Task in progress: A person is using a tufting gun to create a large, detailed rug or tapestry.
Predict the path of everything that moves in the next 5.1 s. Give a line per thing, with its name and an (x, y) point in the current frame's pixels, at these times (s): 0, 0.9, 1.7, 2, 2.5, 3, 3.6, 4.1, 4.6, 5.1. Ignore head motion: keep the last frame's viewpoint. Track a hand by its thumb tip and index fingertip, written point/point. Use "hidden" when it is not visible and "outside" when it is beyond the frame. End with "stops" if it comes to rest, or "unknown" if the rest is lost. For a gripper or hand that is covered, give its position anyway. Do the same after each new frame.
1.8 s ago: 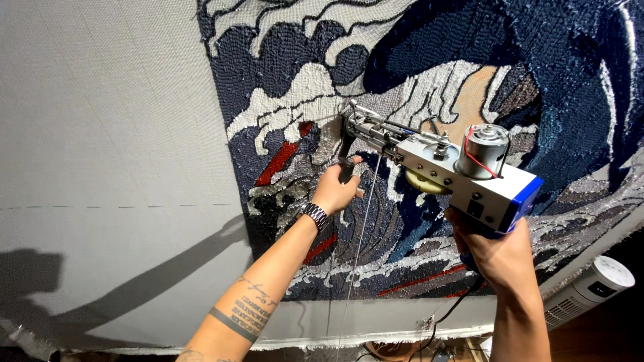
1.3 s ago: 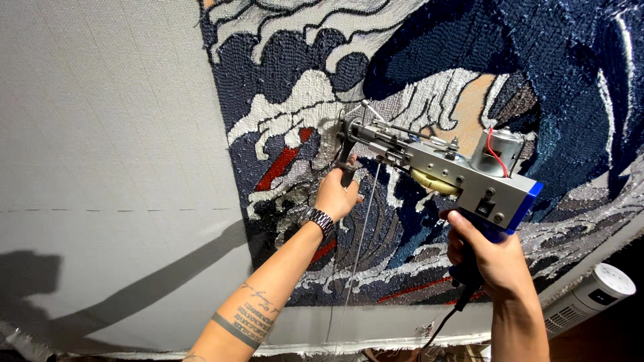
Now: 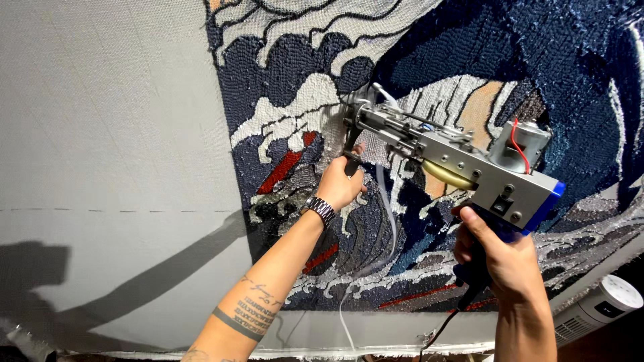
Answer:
silver and blue tufting gun: (478, 175) (505, 204) (487, 201) (486, 202) (470, 192) (461, 187) (467, 179) (474, 181) (497, 198) (509, 206)
left hand: (360, 170)/(358, 157) (396, 194)/(394, 194) (389, 202)/(385, 208) (392, 203)/(387, 194) (378, 179)/(377, 176) (363, 176)/(368, 162) (363, 166)/(371, 156) (374, 171)/(380, 165) (391, 188)/(392, 186) (391, 193)/(389, 180)
right hand: (465, 212)/(460, 216) (504, 245)/(482, 231) (486, 241)/(469, 233) (489, 242)/(473, 234) (465, 230)/(469, 234) (450, 226)/(458, 230) (452, 216)/(463, 223) (465, 215)/(453, 210) (489, 237)/(476, 223) (503, 250)/(490, 234)

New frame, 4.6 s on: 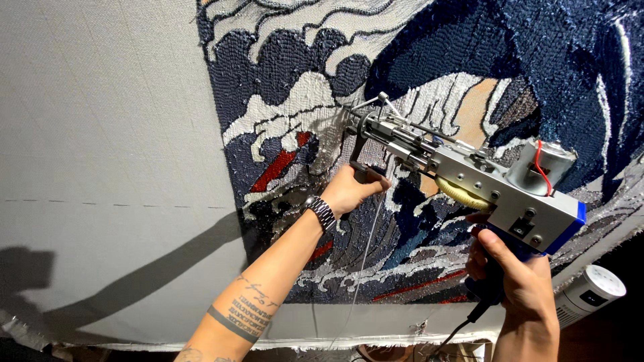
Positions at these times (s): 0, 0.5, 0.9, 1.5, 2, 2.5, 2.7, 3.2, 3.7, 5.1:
silver and blue tufting gun: (491, 194) (503, 201) (516, 212) (519, 209) (485, 197) (474, 193) (466, 189) (461, 184) (467, 178) (512, 208)
left hand: (387, 185)/(388, 183) (386, 190)/(384, 176) (394, 195)/(388, 201) (398, 196)/(394, 197) (372, 188)/(376, 176) (366, 181)/(372, 172) (363, 179)/(370, 169) (356, 176)/(362, 169) (356, 170)/(362, 158) (403, 202)/(400, 201)
right hand: (485, 233)/(471, 218) (498, 245)/(485, 229) (514, 256)/(489, 236) (523, 254)/(495, 232) (486, 240)/(480, 246) (471, 232)/(472, 238) (462, 228)/(467, 231) (455, 221)/(447, 223) (462, 214)/(462, 217) (513, 253)/(505, 230)

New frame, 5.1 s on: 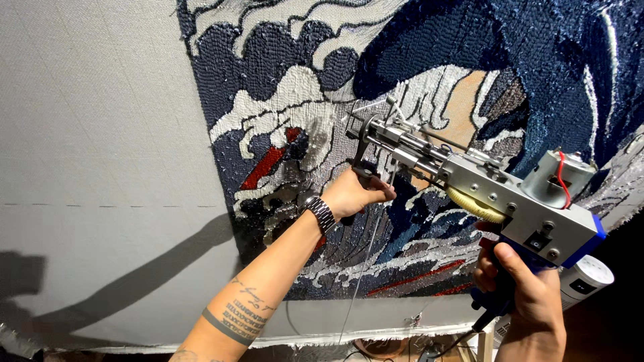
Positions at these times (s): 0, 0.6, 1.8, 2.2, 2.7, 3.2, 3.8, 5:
silver and blue tufting gun: (501, 201) (479, 193) (506, 213) (504, 211) (500, 207) (482, 187) (480, 186) (479, 191)
left hand: (394, 197)/(392, 196) (384, 189)/(372, 178) (326, 114)/(326, 112) (337, 135)/(329, 130) (329, 139)/(329, 137) (358, 168)/(356, 177) (379, 184)/(378, 180) (374, 173)/(378, 158)
right hand: (503, 246)/(495, 223) (480, 238)/(473, 231) (512, 263)/(488, 239) (510, 262)/(507, 234) (506, 258)/(507, 237) (487, 233)/(485, 221) (485, 231)/(484, 216) (477, 236)/(482, 224)

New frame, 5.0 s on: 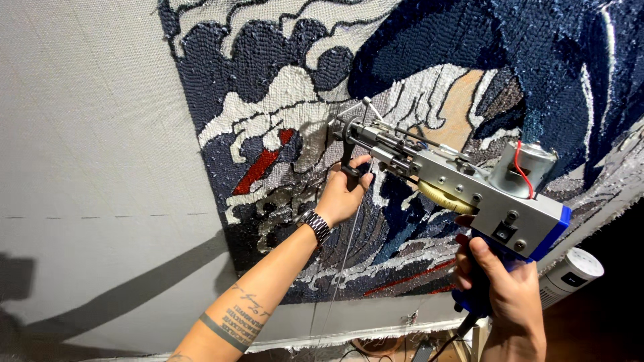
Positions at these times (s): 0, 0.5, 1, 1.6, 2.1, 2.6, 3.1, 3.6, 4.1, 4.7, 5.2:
silver and blue tufting gun: (475, 194) (475, 195) (451, 176) (454, 178) (469, 190) (460, 189) (445, 178) (449, 174) (458, 171) (494, 198) (511, 211)
left hand: (368, 176)/(372, 160) (369, 175)/(372, 160) (358, 164)/(361, 167) (351, 166)/(354, 166) (369, 175)/(371, 170) (366, 171)/(366, 172) (355, 161)/(356, 170) (351, 162)/(356, 163) (357, 153)/(356, 165) (394, 187)/(394, 176) (395, 195)/(401, 194)
right hand: (475, 241)/(478, 228) (474, 240)/(473, 232) (450, 221)/(448, 226) (447, 219)/(432, 221) (463, 235)/(447, 233) (454, 231)/(446, 230) (437, 221)/(437, 219) (442, 218)/(440, 222) (449, 214)/(436, 219) (490, 246)/(466, 232) (509, 260)/(479, 236)

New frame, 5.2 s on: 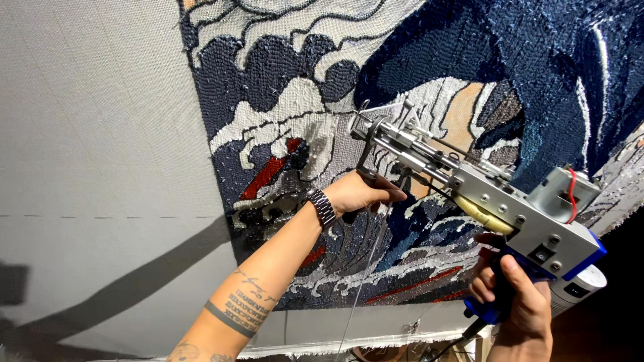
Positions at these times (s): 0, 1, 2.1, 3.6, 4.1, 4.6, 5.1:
silver and blue tufting gun: (508, 212) (479, 201) (440, 190) (479, 196) (516, 220) (501, 232) (495, 258)
left hand: (396, 197)/(403, 196) (381, 210)/(381, 212) (357, 175)/(357, 163) (380, 183)/(386, 182) (400, 198)/(402, 199) (350, 175)/(352, 152) (332, 192)/(336, 194)
right hand: (507, 259)/(478, 237) (481, 246)/(467, 239) (432, 230)/(443, 233) (475, 239)/(480, 242) (514, 266)/(501, 257) (506, 280)/(492, 261) (501, 299)/(473, 277)

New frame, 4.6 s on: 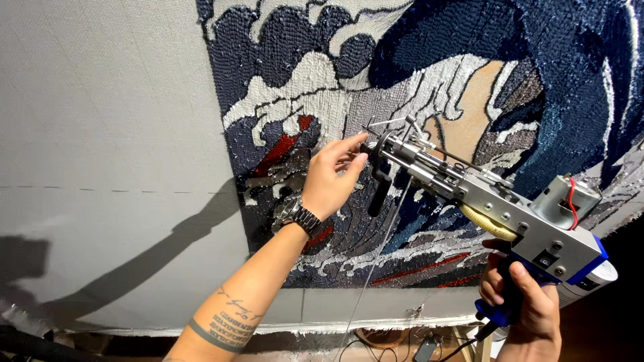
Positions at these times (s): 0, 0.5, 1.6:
silver and blue tufting gun: (515, 219) (506, 245) (435, 242)
left hand: (363, 157)/(366, 133) (344, 173)/(349, 176) (356, 250)/(331, 265)
right hand: (517, 267)/(504, 248) (511, 286)/(483, 263) (471, 264)/(437, 248)

